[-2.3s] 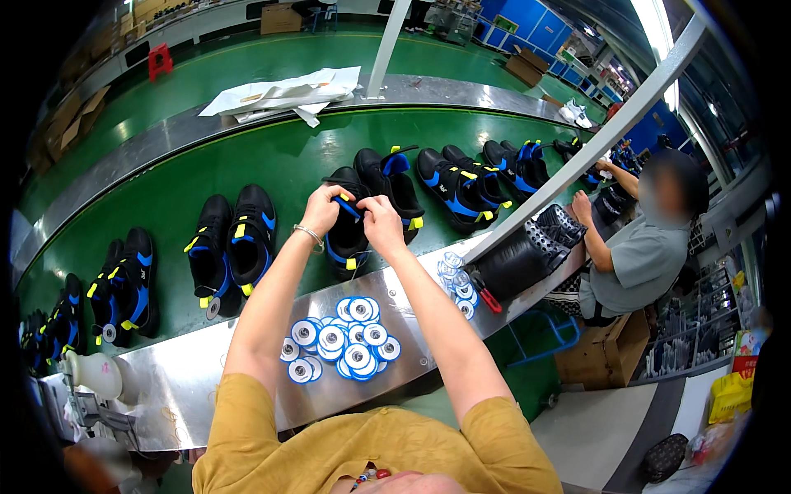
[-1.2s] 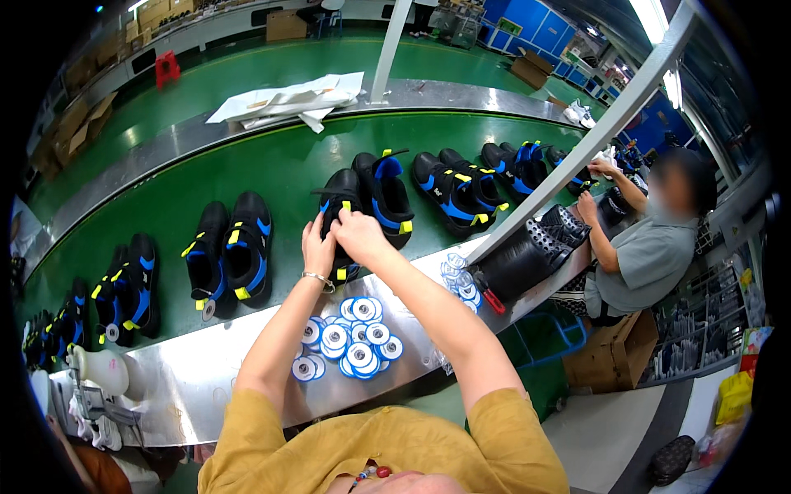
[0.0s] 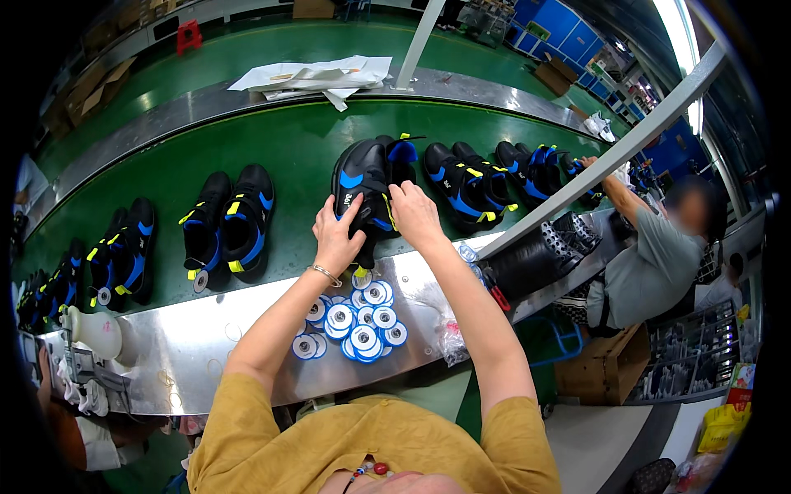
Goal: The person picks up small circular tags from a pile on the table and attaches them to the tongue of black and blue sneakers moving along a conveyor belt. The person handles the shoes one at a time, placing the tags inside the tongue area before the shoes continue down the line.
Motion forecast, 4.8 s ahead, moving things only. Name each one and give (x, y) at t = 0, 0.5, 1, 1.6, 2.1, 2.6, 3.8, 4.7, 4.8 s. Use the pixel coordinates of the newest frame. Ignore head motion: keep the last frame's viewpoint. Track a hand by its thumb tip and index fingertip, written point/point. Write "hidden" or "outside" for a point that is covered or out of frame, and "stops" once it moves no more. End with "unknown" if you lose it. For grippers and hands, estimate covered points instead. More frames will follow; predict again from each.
black and blue sneaker: (362, 195) (347, 194) (342, 194) (318, 197) (278, 205) stops
black and blue sneaker: (402, 164) (402, 164) (402, 164) (379, 186) (372, 202) (378, 201) (372, 206) (355, 207) (354, 208)
round blue and white tag: (362, 279) (357, 279) (356, 280) (330, 250) hidden hidden hidden hidden hidden
left hand: (357, 233)/(361, 198) (354, 234)/(332, 194) (350, 235)/(345, 204) (307, 209)/(297, 198) (354, 189)/(352, 167) (361, 196)/(361, 171) (347, 201)/(353, 193) (338, 206)/(345, 197) (338, 205)/(343, 198)
right hand: (397, 201)/(393, 195) (379, 216)/(367, 194) (375, 220)/(363, 196) (370, 224)/(374, 218) (380, 192)/(386, 173) (375, 187)/(384, 168) (377, 192)/(368, 182) stops

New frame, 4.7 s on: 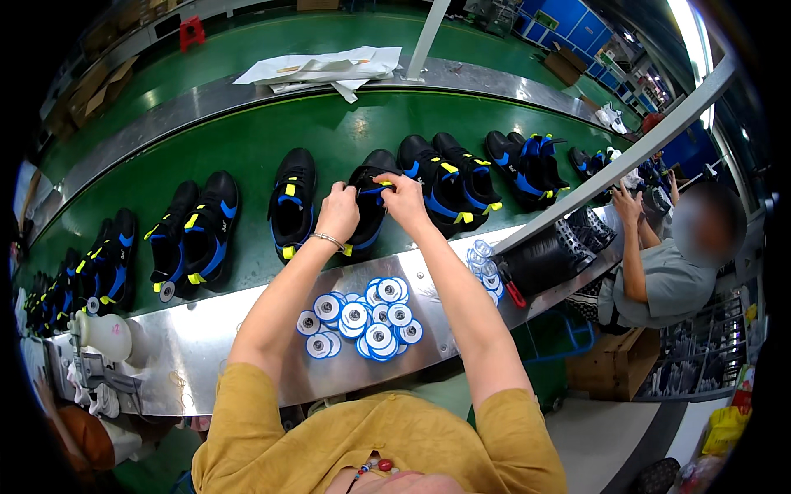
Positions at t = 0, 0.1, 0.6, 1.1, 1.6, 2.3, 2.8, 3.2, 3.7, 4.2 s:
black and blue sneaker: (368, 205) (367, 206) (360, 210) (359, 203) (349, 204) (327, 198) (319, 200) (315, 204) (314, 207) (320, 209)
left hand: (349, 202)/(355, 192) (349, 200)/(354, 193) (339, 202)/(338, 198) (345, 201)/(350, 191) (334, 207)/(340, 197) (292, 222)/(300, 208) (285, 222)/(291, 208) (289, 208)/(295, 197) (297, 194)/(295, 177) (430, 303)/(441, 289)
right hand: (386, 190)/(377, 178) (385, 190)/(376, 179) (363, 193)/(359, 186) (360, 212)/(354, 200) (378, 182)/(374, 183) (347, 211)/(345, 209) (326, 223)/(328, 222) (374, 227)/(376, 228) (459, 272)/(458, 269) (461, 266)/(460, 264)

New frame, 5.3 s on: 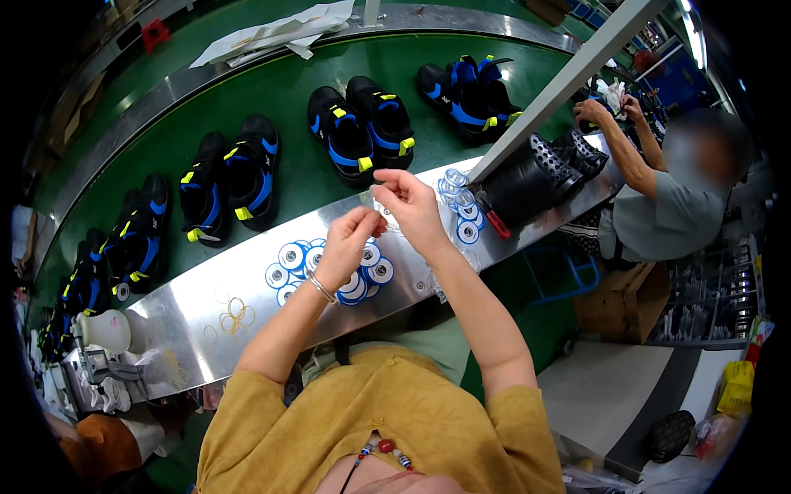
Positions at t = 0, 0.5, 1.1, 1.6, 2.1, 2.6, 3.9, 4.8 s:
round blue and white tag: hidden (370, 226) (371, 207) (360, 183) (359, 183) (359, 189) hidden hidden
thin clear plastic tag fastener: (382, 210) (397, 212) (404, 201) (376, 187) (367, 180) (361, 182) (368, 172) (357, 156)
left hand: (377, 215)/(384, 224) (380, 260)/(386, 240) (377, 202)/(375, 204) (357, 178)/(359, 175) (354, 177)/(357, 178) (354, 179)/(357, 181) (357, 179)/(352, 176) (357, 161)/(358, 161)
right hand: (377, 191)/(373, 188) (406, 197)/(402, 202) (406, 198)/(404, 203) (381, 186)/(383, 191) (371, 180)/(376, 184) (366, 182)/(368, 182) (384, 179)/(382, 178) (365, 155)/(363, 152)

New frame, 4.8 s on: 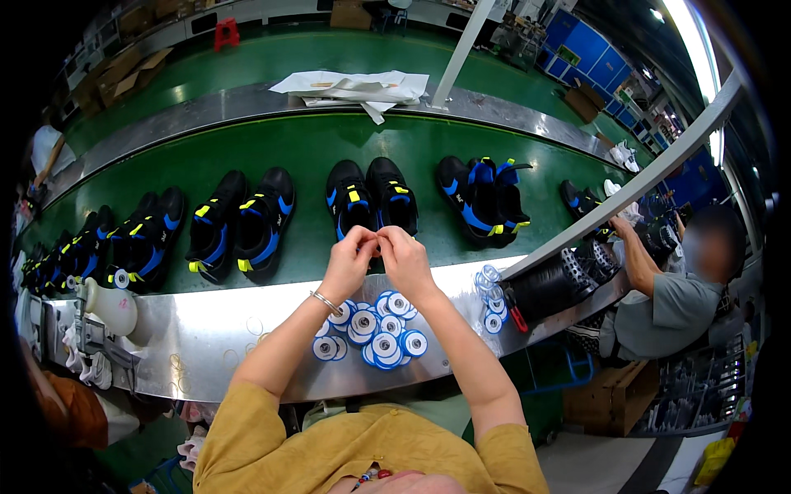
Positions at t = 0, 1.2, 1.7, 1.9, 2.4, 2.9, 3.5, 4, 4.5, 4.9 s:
round blue and white tag: hidden (361, 257) (355, 255) (352, 256) (341, 257) stops
thin clear plastic tag fastener: (376, 237) (364, 238) (360, 234) (359, 235) (350, 237) hidden hidden hidden hidden hidden
thin clear plastic tag fastener: hidden hidden hidden hidden hidden hidden hidden (464, 277) (506, 240) (513, 236)
left hand: (374, 242)/(376, 242) (363, 245)/(367, 229) (357, 242)/(360, 225) (357, 244)/(360, 226) (349, 243)/(352, 226) (336, 244)/(341, 230) (364, 247)/(367, 240) (468, 335)/(477, 316) stops
right hand: (383, 238)/(382, 234) (368, 243)/(372, 234) (365, 242)/(369, 232) (362, 241)/(366, 233) (354, 244)/(359, 242) (376, 227)/(378, 229) (450, 280)/(455, 279) (465, 276)/(469, 278) (520, 239)/(512, 239) (519, 235)/(513, 235)

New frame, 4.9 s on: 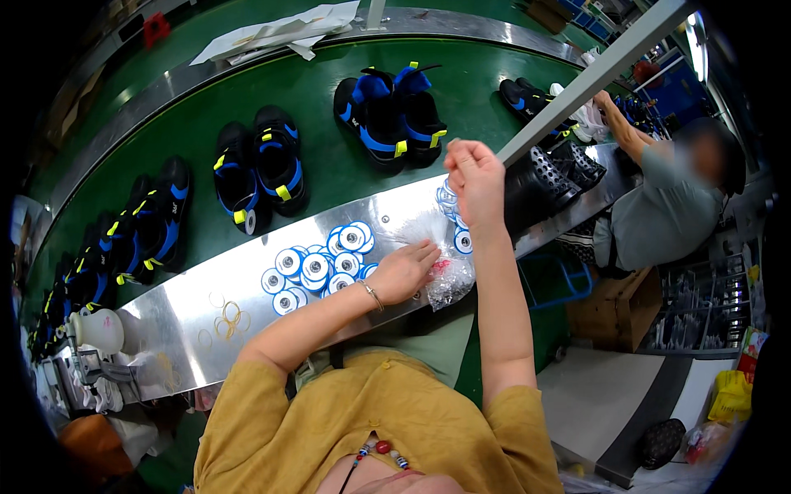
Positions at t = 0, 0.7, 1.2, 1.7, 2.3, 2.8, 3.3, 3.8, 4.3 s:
round blue and white tag: hidden (363, 235) (366, 231) (375, 217) (381, 201) (384, 201) (385, 197) (385, 212) (414, 168)
thin clear plastic tag fastener: (450, 147) (409, 204) (395, 212) (384, 215) (387, 196) (387, 194) (388, 193) (383, 196) (406, 160)
left hand: (430, 273)/(439, 251) (363, 241)/(364, 223) (368, 238)/(365, 221) (376, 214)/(373, 207) (376, 199)/(376, 196) (380, 201)/(376, 201) (382, 198)/(381, 202) (383, 191)/(381, 198) (386, 157)/(384, 156)
right hand: (457, 145)/(450, 147) (413, 209)/(405, 200) (401, 216)/(391, 211) (381, 220)/(376, 217) (391, 197)/(387, 177) (392, 194)/(390, 178) (393, 195)/(389, 182) (387, 200)/(385, 196) (417, 162)/(418, 163)

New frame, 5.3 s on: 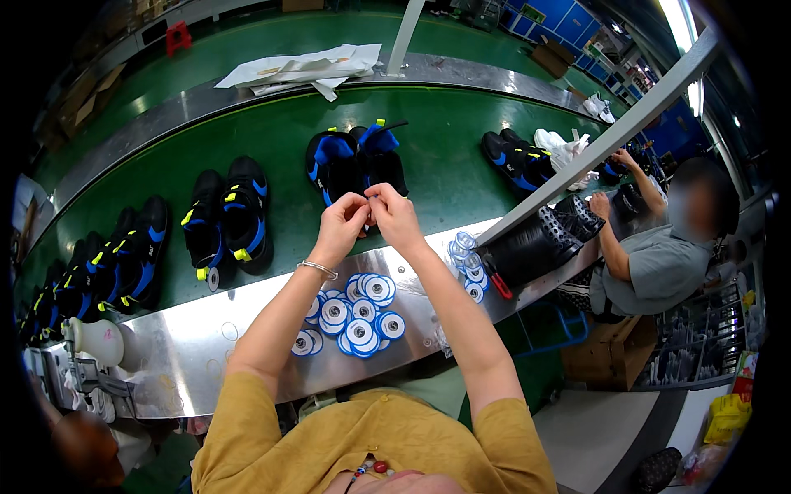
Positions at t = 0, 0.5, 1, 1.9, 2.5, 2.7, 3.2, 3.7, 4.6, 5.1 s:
black and blue sneaker: (335, 170) (331, 170) (327, 170) (321, 172) (318, 177) (318, 179) (321, 209) (307, 211) (314, 200) (309, 200)
round blue and white tag: (368, 222) (364, 224) (357, 224) hidden hidden (348, 230) hidden hidden hidden hidden
thin clear plastic tag fastener: (368, 200) (364, 204) (354, 204) (346, 217) (341, 219) hidden hidden hidden hidden hidden
left hand: (369, 206)/(371, 209) (360, 207)/(363, 212) (348, 213)/(351, 202) (346, 221)/(346, 200) (341, 220)/(341, 201) (325, 205)/(325, 193) (319, 184)/(326, 162) (288, 202)/(299, 192) (305, 204)/(306, 183) (308, 215)/(288, 189)
right hand: (373, 198)/(369, 194) (370, 202)/(367, 202) (358, 204)/(361, 204) (350, 217)/(354, 218) (343, 219)/(347, 220) (346, 208)/(349, 202) (337, 210)/(343, 203) (332, 196)/(326, 187) (323, 193)/(308, 183) (313, 212)/(307, 198)

